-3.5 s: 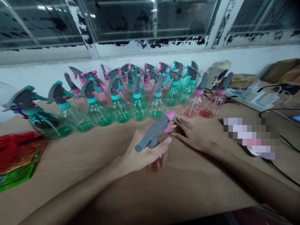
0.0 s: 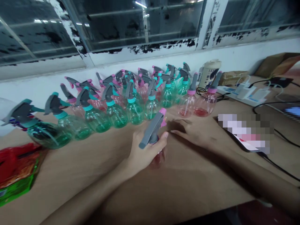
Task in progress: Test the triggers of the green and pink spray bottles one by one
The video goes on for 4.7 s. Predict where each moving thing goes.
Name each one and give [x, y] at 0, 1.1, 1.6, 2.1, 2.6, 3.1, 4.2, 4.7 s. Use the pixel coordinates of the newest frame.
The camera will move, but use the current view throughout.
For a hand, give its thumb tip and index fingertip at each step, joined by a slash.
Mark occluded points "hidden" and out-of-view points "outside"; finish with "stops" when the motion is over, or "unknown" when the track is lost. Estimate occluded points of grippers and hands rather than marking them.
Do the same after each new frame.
pink spray bottle: [156, 141] [171, 100] [170, 100] [170, 102] stops
pink spray bottle: [188, 100] [190, 97] [197, 105] [189, 133] [147, 163] [143, 164] [146, 156] [142, 160]
left hand: [164, 134]/[164, 132] [180, 86]/[176, 84] [181, 89]/[168, 77] [182, 137]/[172, 110] [158, 143]/[161, 127] [160, 145]/[162, 139] [162, 146]/[164, 131] [163, 147]/[161, 147]
right hand: [173, 130]/[172, 121] [183, 97]/[192, 94] [189, 106]/[198, 104] [175, 140]/[188, 133] [144, 186]/[153, 149] [172, 131]/[173, 128] [175, 136]/[180, 121] [175, 137]/[181, 122]

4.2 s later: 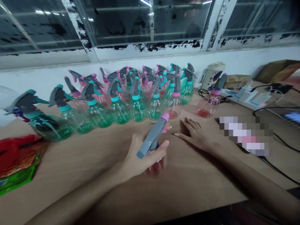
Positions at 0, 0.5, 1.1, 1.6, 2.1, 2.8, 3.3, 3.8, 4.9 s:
pink spray bottle: [156, 148] [156, 151] [156, 145] [155, 148] [156, 146] [155, 146] [156, 147] [154, 148] [170, 141]
left hand: [167, 141]/[169, 128] [169, 142]/[167, 142] [165, 138]/[168, 131] [166, 139]/[166, 136] [168, 141]/[169, 128] [168, 139]/[167, 133] [170, 141]/[169, 127] [169, 141]/[165, 139] [179, 136]/[179, 120]
right hand: [177, 135]/[182, 121] [177, 135]/[182, 121] [178, 136]/[183, 121] [175, 142]/[178, 124] [176, 138]/[172, 127] [176, 141]/[172, 126] [175, 142]/[173, 124] [171, 154]/[169, 128] [186, 162]/[180, 140]

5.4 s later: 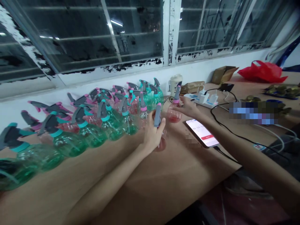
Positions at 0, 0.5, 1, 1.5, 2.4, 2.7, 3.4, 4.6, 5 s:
pink spray bottle: [159, 128] [164, 113] [162, 108] [161, 112] stops
pink spray bottle with red liquid: [175, 107] [177, 118] [181, 135] [152, 150] [119, 171] [118, 171] [120, 167] stops
left hand: [163, 119]/[159, 111] [168, 103]/[163, 98] [168, 101]/[159, 94] [156, 162]/[149, 130] [127, 155]/[131, 152] [125, 153]/[126, 159] [127, 155]/[128, 147] [128, 155]/[129, 147] [131, 154]/[127, 156]

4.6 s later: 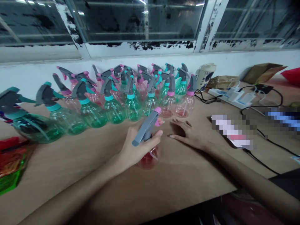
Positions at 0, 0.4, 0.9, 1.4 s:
left hand: [160, 131]/[159, 124] [163, 130]/[158, 132] [160, 132]/[157, 130] [161, 131]/[160, 126]

